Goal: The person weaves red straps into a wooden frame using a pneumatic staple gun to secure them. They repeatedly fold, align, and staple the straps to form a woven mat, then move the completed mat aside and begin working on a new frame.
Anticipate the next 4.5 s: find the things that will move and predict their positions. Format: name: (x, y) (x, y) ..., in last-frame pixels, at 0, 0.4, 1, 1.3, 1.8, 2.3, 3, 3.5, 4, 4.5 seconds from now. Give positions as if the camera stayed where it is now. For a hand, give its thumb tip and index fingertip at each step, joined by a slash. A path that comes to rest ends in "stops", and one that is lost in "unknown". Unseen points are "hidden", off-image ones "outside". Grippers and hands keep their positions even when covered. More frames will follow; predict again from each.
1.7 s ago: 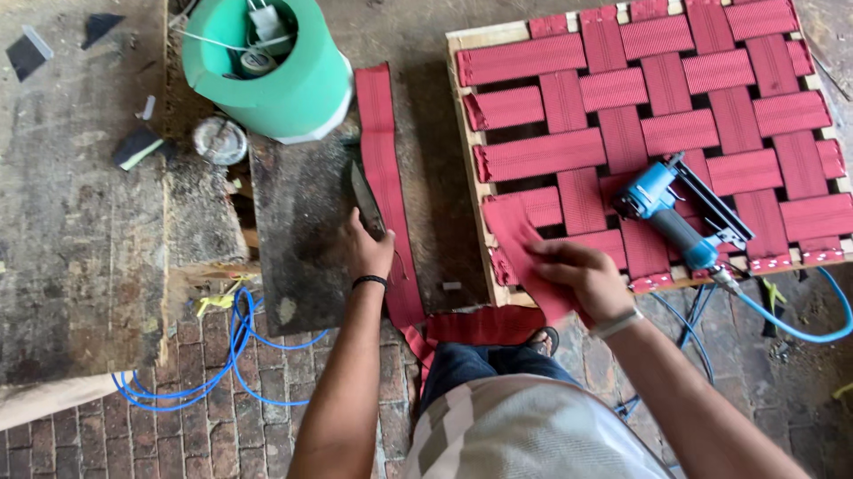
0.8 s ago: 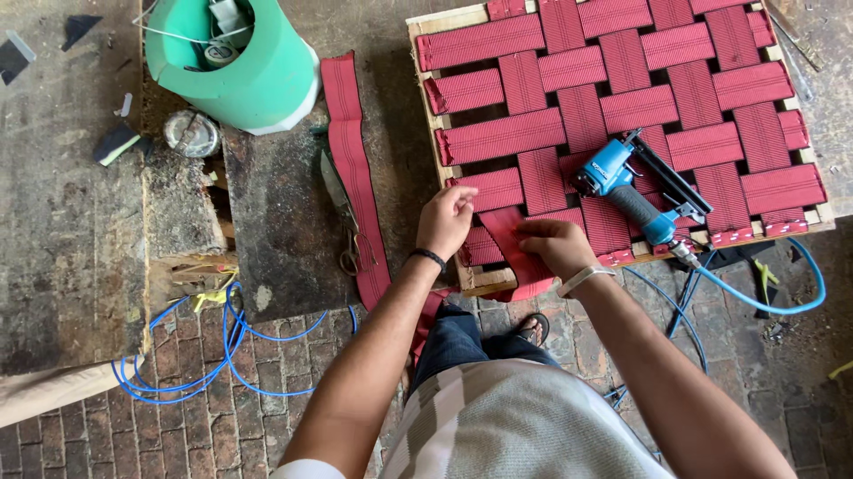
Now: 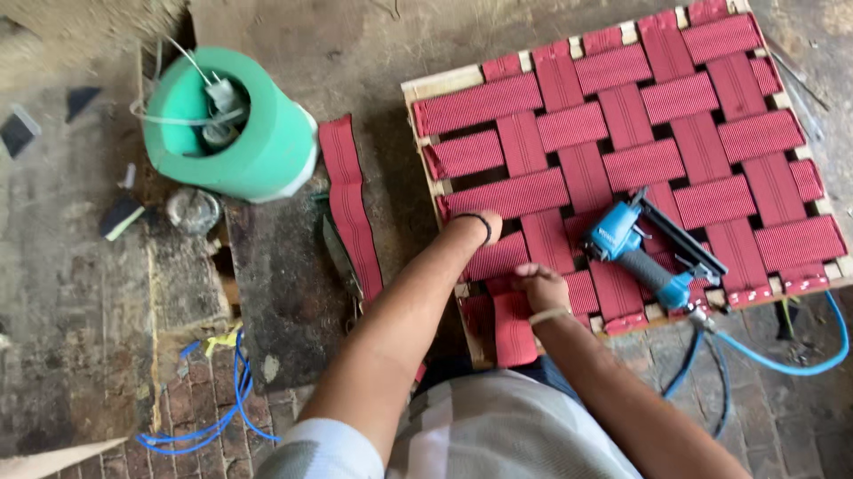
blue pneumatic staple gun: (642, 253) (642, 253) (642, 253) (642, 253) (642, 253) (642, 253) (642, 253) (642, 253) (642, 253) (627, 230)
red webbing strap: (513, 319) (504, 309) (501, 307) (498, 311) (497, 316) (477, 205) (473, 185) (474, 192) stops
left hand: (487, 232)/(487, 228) (484, 217)/(485, 223) (452, 139)/(454, 138) (450, 152)/(449, 155) (445, 152)/(441, 156) (440, 131)/(444, 131) (431, 75)/(435, 67) (439, 87)/(436, 82) (437, 82)/(431, 78) (438, 76)/(436, 74)
right hand: (517, 278)/(517, 268) (537, 277)/(536, 270) (452, 218)/(465, 178) (449, 212)/(465, 171) (446, 203)/(468, 172) (470, 186)/(474, 167) (464, 95)/(463, 64) (454, 84)/(456, 70) (462, 79)/(476, 62) (597, 258)/(661, 213)

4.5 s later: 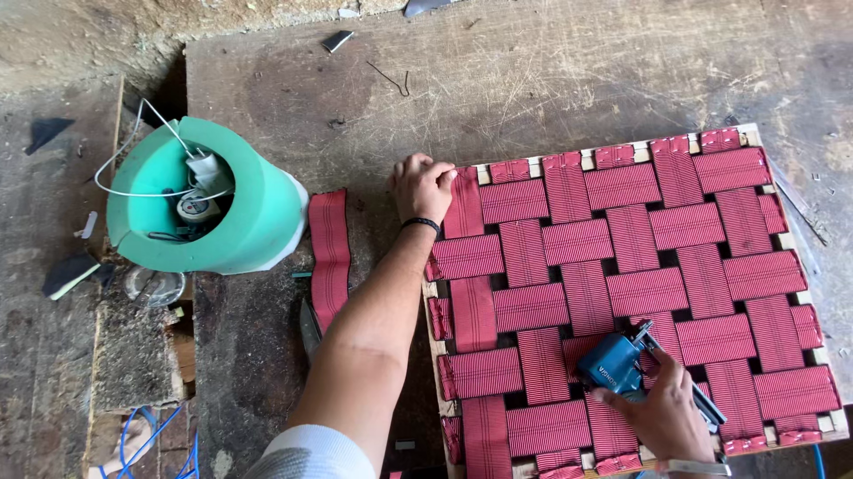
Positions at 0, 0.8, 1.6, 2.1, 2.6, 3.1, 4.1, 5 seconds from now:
blue pneumatic staple gun: (632, 373) (510, 187) (489, 191) (475, 190) (475, 196) (511, 193) (516, 306) (547, 345)
red webbing strap: (473, 313) (478, 315) (485, 315) (508, 332) stops
left hand: (452, 174)/(450, 172) (454, 175)/(451, 176) (439, 187)/(439, 160) (423, 181)/(425, 158) (423, 179)/(421, 161) (422, 182)/(421, 161) (486, 331)/(452, 273) (302, 325)/(305, 308)
right hand: (597, 395)/(668, 356) (500, 204)/(506, 208) (479, 204)/(483, 207) (465, 202)/(470, 206) (468, 211)/(476, 219) (498, 207)/(505, 214) (515, 294)/(485, 286) (571, 334)/(534, 311)

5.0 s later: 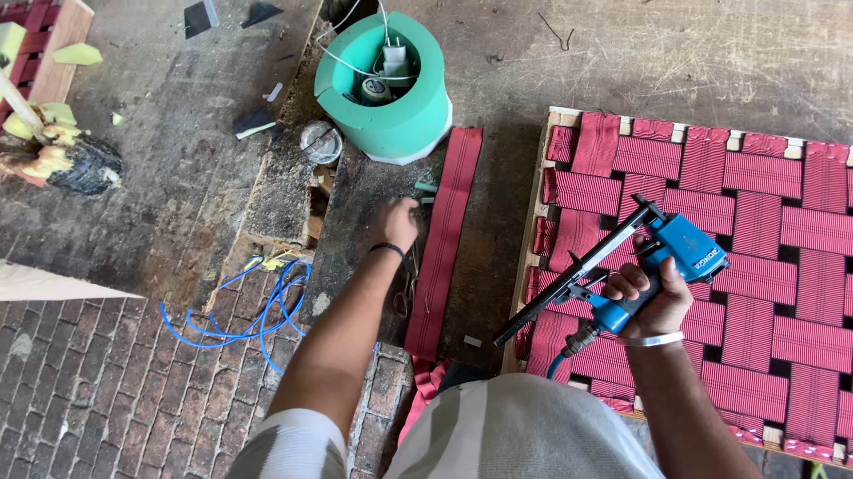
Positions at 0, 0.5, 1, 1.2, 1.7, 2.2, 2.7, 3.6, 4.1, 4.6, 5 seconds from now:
blue pneumatic staple gun: (646, 266) (650, 273) (631, 274) (631, 269) (665, 274) (713, 282) (734, 258) (745, 256) (723, 240) (681, 134) (649, 123)
strip of staples: hidden hidden (424, 171) (473, 184) (585, 237) (634, 271) (658, 227) hidden hidden hidden hidden
left hand: (404, 214)/(410, 202) (425, 215)/(435, 201) (428, 176)/(415, 172) (468, 175)/(476, 187) (584, 225)/(572, 230) (584, 262)/(588, 257) (576, 231)/(589, 246) (647, 261)/(660, 281) (618, 251)/(631, 288) (576, 276)/(577, 233) (568, 267)/(578, 245)
right hand: (675, 260)/(638, 241) (665, 274)/(632, 256) (641, 271)/(606, 255) (646, 270)/(609, 252) (673, 278)/(632, 252) (724, 287)/(684, 257) (726, 252)/(691, 224) (702, 268)/(671, 248) (693, 251)/(652, 236) (637, 153)/(645, 166) (625, 144)/(627, 152)

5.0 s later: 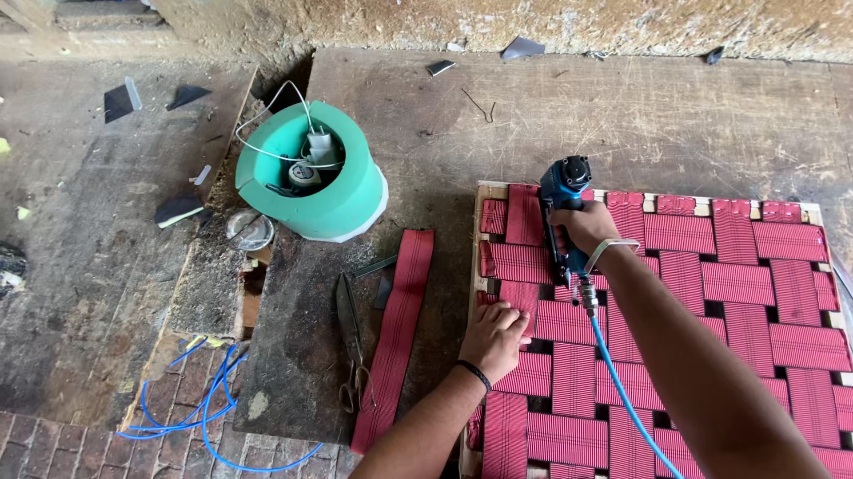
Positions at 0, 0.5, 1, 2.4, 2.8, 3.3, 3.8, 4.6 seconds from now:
blue pneumatic staple gun: (564, 210) (538, 204) (614, 231) (677, 348) stops
red webbing strap: (517, 299) (517, 299) (517, 299) outside outside (517, 462) (524, 465) outside
left hand: (517, 336)/(523, 313) (519, 334)/(522, 312) (525, 335)/(521, 315) (488, 458)/(507, 459) (520, 398)/(541, 415) (525, 391)/(537, 401) (526, 400)/(533, 419) outside
right hand: (552, 217)/(555, 224) (528, 214)/(534, 222) (604, 260)/(623, 234) outside outside outside outside/(565, 429) outside/(566, 432)

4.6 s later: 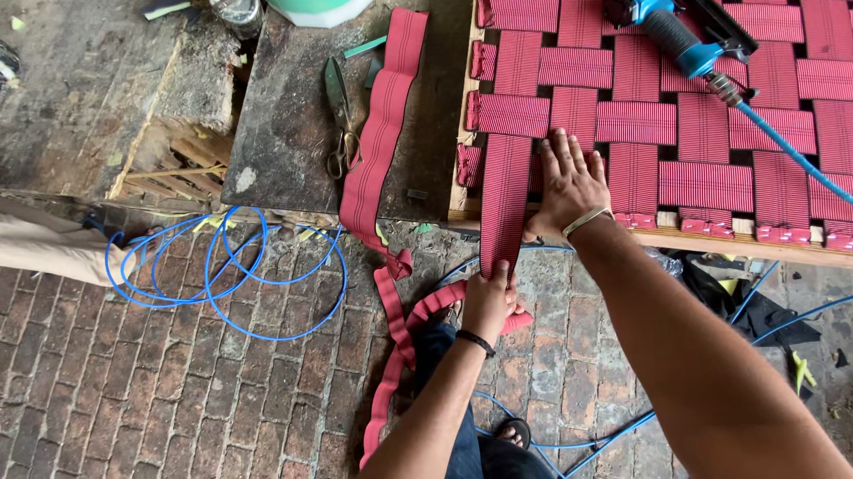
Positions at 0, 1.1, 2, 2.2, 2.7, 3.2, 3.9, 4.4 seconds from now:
blue pneumatic staple gun: (680, 27) (680, 27) (616, 160) (563, 233) (547, 248) (532, 245) (575, 244) (574, 247)
red webbing strap: (504, 206) (500, 217) (511, 191) (512, 192) (523, 190) (535, 185) (529, 194) (525, 196)
left hand: (504, 260)/(512, 283) (502, 248)/(503, 249) (506, 245)/(504, 230) (508, 242)/(509, 231) (514, 243)/(509, 245) (520, 239)/(526, 242) (519, 244)/(522, 247) (516, 245)/(518, 246)
right hand: (526, 237)/(548, 132) (471, 151)/(499, 70) (592, 195)/(611, 180) (541, 259)/(551, 265) (525, 267)/(532, 275) (512, 261)/(520, 270) (544, 245)/(551, 249) (543, 245)/(543, 235)

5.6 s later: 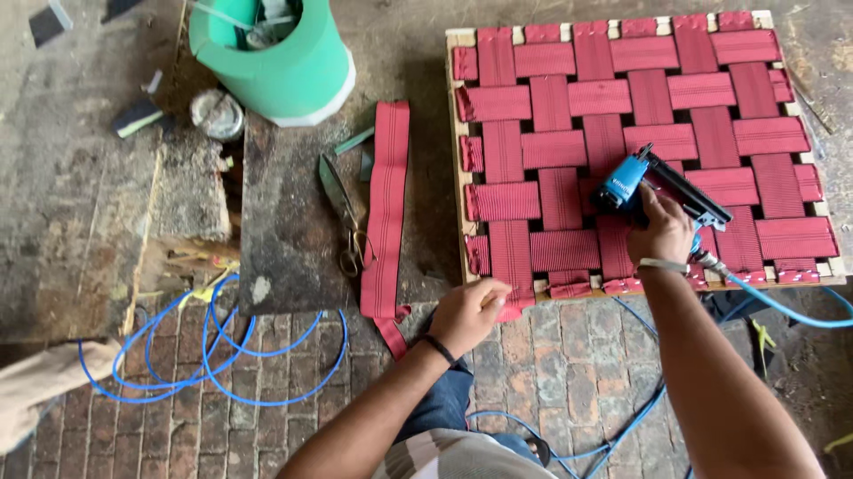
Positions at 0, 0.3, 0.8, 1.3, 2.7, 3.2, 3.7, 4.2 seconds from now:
blue pneumatic staple gun: (649, 193) (703, 104) stops
large metal scissors: (345, 216) (345, 216) (345, 216) (345, 216) (345, 216) (345, 216) (325, 206) (332, 207)
left hand: (503, 298)/(504, 288) (567, 203)/(552, 157) (561, 214)/(548, 168) (566, 221)/(549, 179) (583, 223)/(565, 178) (477, 257)/(464, 237) (342, 231)/(312, 221) (353, 224)/(332, 226)
right hand: (636, 214)/(641, 184) (607, 236)/(644, 193) (625, 202)/(683, 155) (654, 172)/(711, 102) (585, 173)/(594, 130) (552, 179)/(571, 130) (493, 243)/(516, 181) (502, 254)/(525, 199)

